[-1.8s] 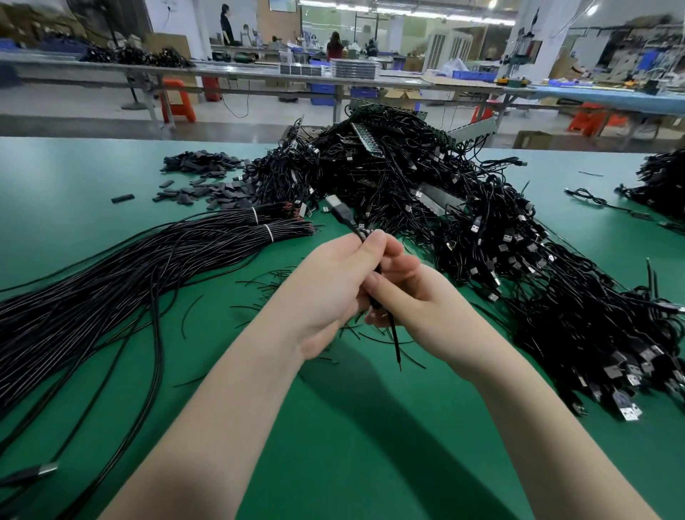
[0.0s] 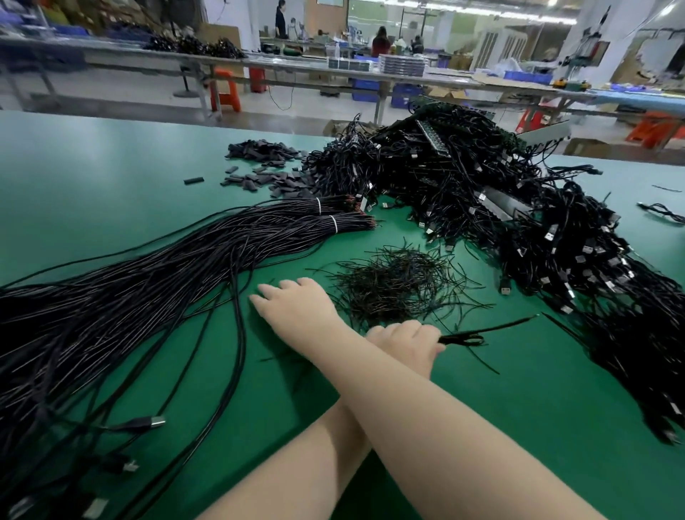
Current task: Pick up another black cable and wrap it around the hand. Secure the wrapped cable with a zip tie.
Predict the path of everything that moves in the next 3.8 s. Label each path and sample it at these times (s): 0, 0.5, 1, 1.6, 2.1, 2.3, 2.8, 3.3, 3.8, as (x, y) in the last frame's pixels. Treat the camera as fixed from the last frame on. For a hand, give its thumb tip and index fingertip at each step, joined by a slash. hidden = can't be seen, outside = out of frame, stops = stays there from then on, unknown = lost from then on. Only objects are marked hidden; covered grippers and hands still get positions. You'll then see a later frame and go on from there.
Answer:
black USB cable: hidden hidden (422, 328) (426, 321) (424, 330) (424, 326) (430, 336) (455, 329) (408, 306)
black twist tie: hidden hidden hidden (445, 333) (442, 332) (446, 329) (463, 333) (482, 338) (436, 318)

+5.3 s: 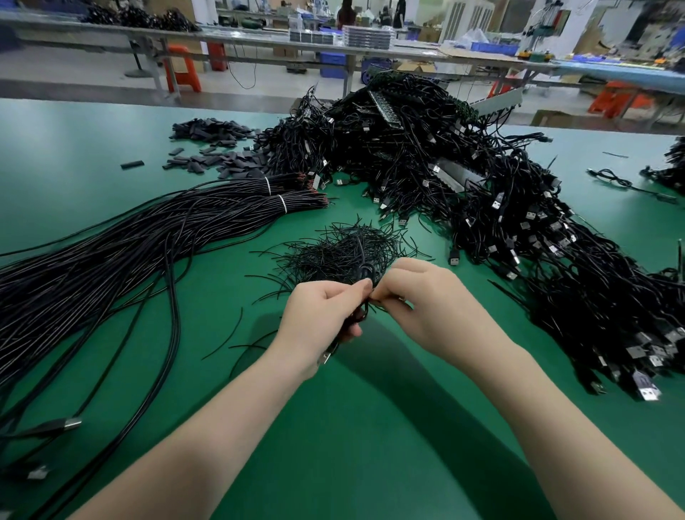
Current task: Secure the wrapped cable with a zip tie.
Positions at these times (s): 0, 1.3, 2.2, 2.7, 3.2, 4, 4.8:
black USB cable: (359, 303) (352, 303) (358, 288) (361, 289) (353, 297) (357, 298) (364, 291)
left hand: (369, 279)/(365, 313) (369, 273)/(370, 293) (365, 274)/(371, 272) (368, 277)/(377, 272) (358, 263)/(370, 278) (365, 271)/(371, 287) (363, 282)/(372, 275)
right hand: (384, 294)/(381, 297) (385, 284)/(369, 282) (366, 286)/(374, 292) (373, 288)/(370, 294) (364, 284)/(363, 278) (393, 289)/(379, 286) (370, 290)/(374, 273)

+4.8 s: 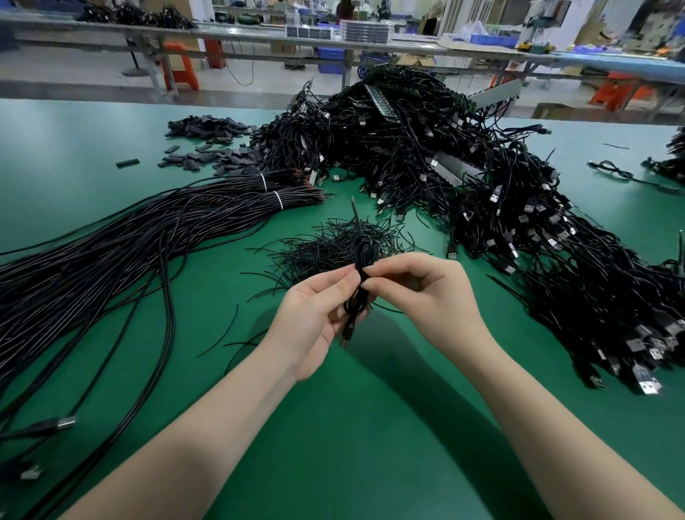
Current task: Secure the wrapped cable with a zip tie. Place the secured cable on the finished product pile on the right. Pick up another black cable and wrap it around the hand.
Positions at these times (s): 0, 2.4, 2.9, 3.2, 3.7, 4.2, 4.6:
black USB cable: hidden hidden (339, 131) (469, 242) (437, 313) (372, 321) (328, 262)
right hand: (364, 286)/(367, 269) (424, 274)/(432, 239) outside unknown

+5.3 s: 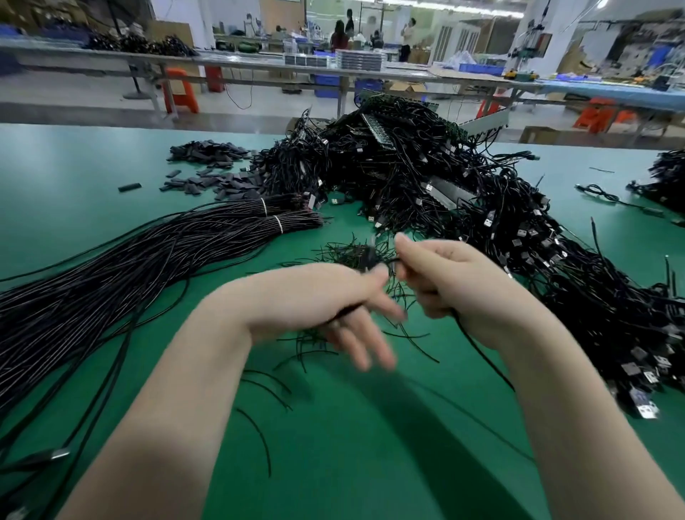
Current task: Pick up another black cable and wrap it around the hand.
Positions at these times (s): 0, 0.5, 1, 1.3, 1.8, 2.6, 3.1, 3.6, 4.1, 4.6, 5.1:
black USB cable: (353, 307) (351, 328) (341, 233) (351, 250) (349, 258) (337, 254) (350, 272) (352, 266) (373, 313) (268, 244) (316, 259)
black twist tie: (261, 436) (261, 436) (261, 436) (261, 436) (261, 436) (261, 436) (261, 436) (261, 436) (261, 436) (247, 424) (316, 368)
left hand: (398, 261)/(413, 324) (409, 289)/(409, 359) (337, 172)/(375, 183) (361, 189)/(373, 215) (365, 205)/(386, 226) (353, 192)/(376, 217) (361, 231)/(374, 272) (342, 215)/(319, 243) (369, 317)/(361, 296) (270, 253)/(259, 282) (319, 269)/(324, 285)
right hand: (388, 240)/(403, 284) (370, 278)/(405, 307) (354, 263)/(354, 303) (346, 262)/(339, 274) (354, 253)/(350, 274) (340, 274)/(328, 263) (334, 275)/(322, 281) (348, 272)/(345, 301) (357, 306)/(376, 330) (230, 450)/(268, 417) (339, 337)/(344, 343)

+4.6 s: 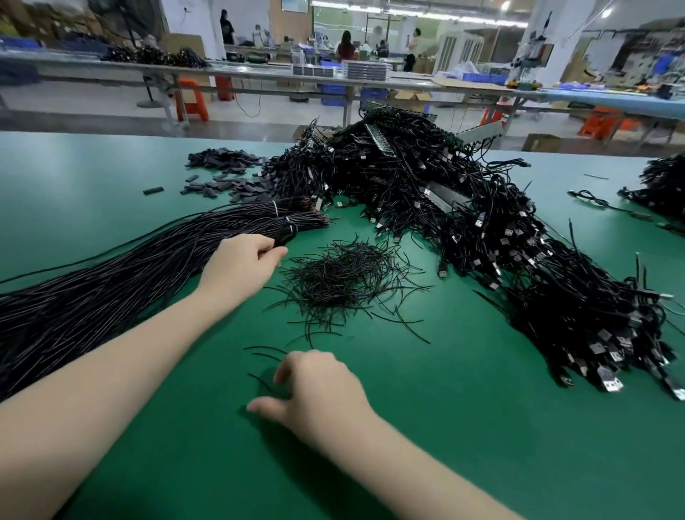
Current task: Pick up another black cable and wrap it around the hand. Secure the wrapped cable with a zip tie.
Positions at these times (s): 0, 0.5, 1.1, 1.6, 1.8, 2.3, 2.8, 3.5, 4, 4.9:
black USB cable: (280, 238) (321, 250) (371, 293) (370, 295) (373, 297) (429, 341) (369, 287) (369, 292) (375, 290) (368, 305)
black twist tie: (263, 383) (322, 338) (381, 294) (380, 293) (380, 298) (429, 324) (375, 291) stops
left hand: (282, 246)/(272, 270) (324, 259)/(329, 272) (367, 297)/(359, 306) (365, 296)/(359, 309) (371, 296)/(365, 307) (414, 331)/(413, 332) (369, 286)/(381, 307) (365, 288)/(372, 309) (371, 284)/(374, 288) (368, 290)/(379, 290)
right hand: (249, 406)/(280, 383) (341, 317)/(345, 323) (383, 295)/(383, 293) (381, 290)/(383, 286) (380, 288)/(383, 289) (424, 330)/(433, 331) (377, 283)/(378, 298) (372, 296)/(375, 292) (375, 293)/(380, 299) (374, 294)/(376, 299)

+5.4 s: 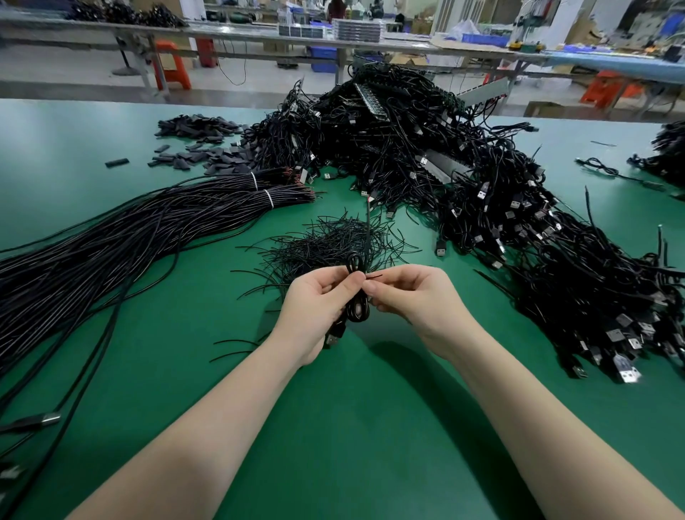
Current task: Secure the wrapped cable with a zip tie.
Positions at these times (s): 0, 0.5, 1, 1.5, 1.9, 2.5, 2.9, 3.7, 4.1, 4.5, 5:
left hand: (362, 273)/(371, 277) (361, 268)/(362, 288) (363, 271)/(369, 284) (366, 269)/(378, 267) (371, 268)/(369, 278) (368, 271)/(367, 267) (358, 263)/(366, 261) (365, 271)/(363, 260) (368, 277)/(364, 263) (368, 276)/(367, 263) (353, 266)/(352, 259)
right hand: (361, 287)/(365, 283) (380, 274)/(365, 279) (383, 280)/(366, 285) (360, 276)/(364, 273) (390, 272)/(374, 268) (369, 276)/(374, 278) (364, 263)/(365, 278) (374, 267)/(372, 291) (374, 284)/(369, 286) (373, 282)/(379, 283) (365, 258)/(364, 287)

